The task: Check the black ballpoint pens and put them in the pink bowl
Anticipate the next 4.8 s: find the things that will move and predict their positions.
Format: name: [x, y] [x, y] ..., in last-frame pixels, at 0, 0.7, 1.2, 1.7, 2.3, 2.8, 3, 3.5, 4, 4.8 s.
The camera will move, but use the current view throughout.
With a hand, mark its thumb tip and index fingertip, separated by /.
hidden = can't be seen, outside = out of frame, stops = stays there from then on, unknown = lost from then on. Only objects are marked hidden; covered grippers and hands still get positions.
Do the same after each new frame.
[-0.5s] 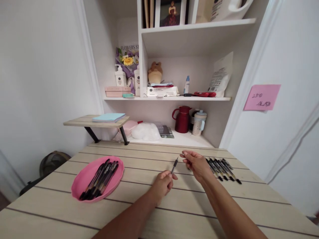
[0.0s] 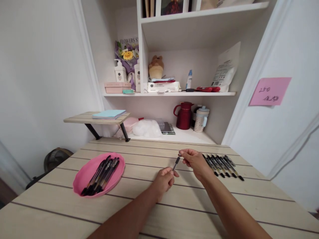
black pen cap: hidden hidden hidden hidden hidden hidden hidden [187, 151] [187, 146] [177, 155]
right hand: [180, 152]/[180, 154] [178, 154]/[178, 157] [179, 156]/[177, 156] [179, 156]/[179, 157] [179, 156]/[178, 155] [190, 161]/[189, 162] [191, 165]/[188, 163] [186, 153]/[186, 154] [183, 148]/[184, 151] [173, 157]/[177, 164]

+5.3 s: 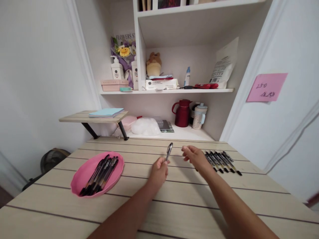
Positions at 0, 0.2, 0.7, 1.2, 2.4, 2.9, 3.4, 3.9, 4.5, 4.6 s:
black ballpoint pen: [167, 156] [153, 148] [97, 164] hidden hidden hidden hidden hidden hidden hidden
black ballpoint pen: [193, 161] [193, 161] [191, 161] [173, 156] [168, 163] [177, 163] stops
black pen cap: [170, 148] [158, 141] [102, 157] hidden hidden hidden hidden hidden hidden hidden
small silver pen tip cone: hidden hidden hidden hidden hidden [186, 152] [182, 147] [180, 150] stops
left hand: [168, 162]/[170, 164] [152, 155]/[153, 156] [94, 171]/[95, 173] [139, 163]/[141, 162] [170, 160]/[172, 166] [178, 169]/[181, 171] [177, 168]/[180, 169] stops
right hand: [184, 149]/[184, 155] [195, 154]/[197, 160] [194, 167]/[196, 169] [176, 164]/[179, 173] [197, 164]/[197, 164] [186, 153]/[186, 152] [184, 145]/[181, 145] [181, 148]/[180, 149] stops

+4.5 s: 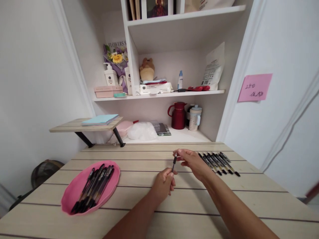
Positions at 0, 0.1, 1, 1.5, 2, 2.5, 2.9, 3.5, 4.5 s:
black ballpoint pen: [173, 167] [173, 168] [173, 168] [174, 168] [174, 169] [173, 169] [165, 168] [98, 162] [155, 185]
small silver pen tip cone: [176, 154] [177, 155] [175, 158] [177, 158] [176, 160] [176, 157] [162, 150] [104, 153] [155, 163]
left hand: [174, 174]/[178, 175] [174, 174]/[178, 175] [175, 174]/[178, 175] [175, 175]/[178, 176] [174, 174]/[178, 176] [174, 175]/[178, 178] [167, 168]/[169, 168] [95, 168]/[96, 170] [156, 185]/[157, 183]
right hand: [177, 152]/[176, 156] [177, 154]/[175, 154] [176, 156]/[176, 156] [175, 156]/[178, 158] [175, 156]/[175, 156] [176, 156]/[175, 156] [197, 147]/[196, 147] [198, 157]/[198, 161] [184, 162]/[184, 162]

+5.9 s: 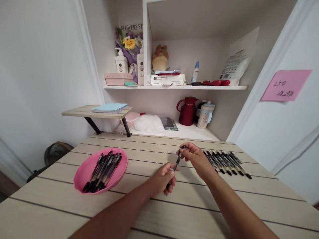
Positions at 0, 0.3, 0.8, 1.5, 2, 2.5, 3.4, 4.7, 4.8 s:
black ballpoint pen: [175, 168] [174, 168] [173, 171] [144, 147] [105, 154] hidden hidden hidden hidden
black ballpoint pen: hidden hidden hidden [205, 161] [199, 162] [189, 157] [182, 169] [190, 165] [190, 164]
black pen cap: [182, 149] [178, 154] [178, 156] [149, 141] [109, 147] hidden hidden hidden hidden
left hand: [175, 173]/[177, 171] [175, 173]/[177, 170] [176, 174]/[175, 171] [142, 154]/[142, 153] [104, 159]/[104, 161] [120, 159]/[119, 160] [183, 165]/[186, 167] [189, 169]/[192, 173] [189, 170]/[192, 173]
right hand: [181, 151]/[180, 148] [177, 154]/[176, 151] [176, 157]/[175, 156] [210, 157]/[213, 164] [205, 170]/[208, 174] [195, 168]/[198, 175] [210, 165]/[207, 162] [200, 150]/[200, 152] [200, 152]/[200, 155]

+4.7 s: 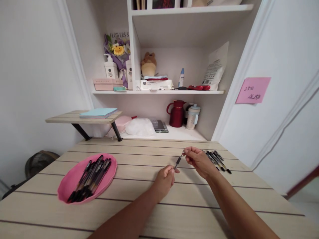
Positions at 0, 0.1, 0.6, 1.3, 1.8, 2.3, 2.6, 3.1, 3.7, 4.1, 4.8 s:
small silver pen tip cone: [184, 152] [183, 154] [182, 157] [182, 157] [182, 157] [181, 157] [182, 156] [180, 158] [180, 160] [181, 157] [177, 154]
right hand: [184, 151]/[185, 153] [185, 153]/[185, 155] [182, 155]/[183, 160] [183, 155]/[181, 156] [183, 156]/[180, 155] [181, 156]/[181, 159] [182, 157]/[180, 157] [181, 158]/[181, 159] [181, 157]/[180, 159] [182, 157]/[180, 157] [197, 156]/[197, 159]

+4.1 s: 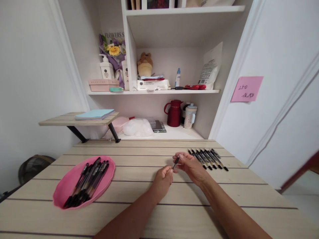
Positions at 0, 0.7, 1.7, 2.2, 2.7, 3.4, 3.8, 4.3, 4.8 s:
black ballpoint pen: [174, 166] [171, 163] [177, 166] [175, 166] [174, 168] [172, 163] [149, 151] [84, 164] hidden
black ballpoint pen: [193, 158] [193, 158] [193, 158] [193, 158] [193, 158] [193, 158] [193, 158] [192, 161] [183, 159]
black pen cap: hidden hidden [189, 147] [180, 156] [177, 161] [174, 155] [154, 143] [90, 157] hidden
left hand: [173, 169]/[177, 174] [171, 167]/[175, 171] [175, 171]/[178, 174] [174, 170]/[178, 174] [173, 172]/[177, 174] [172, 170]/[175, 169] [149, 160]/[150, 156] [83, 171]/[84, 173] [121, 165]/[121, 166]
right hand: [180, 157]/[178, 157] [195, 155]/[195, 159] [188, 150]/[188, 147] [180, 158]/[178, 154] [179, 156]/[177, 154] [189, 150]/[185, 148] [204, 165]/[203, 167] [198, 171]/[201, 175] [190, 169]/[192, 175]

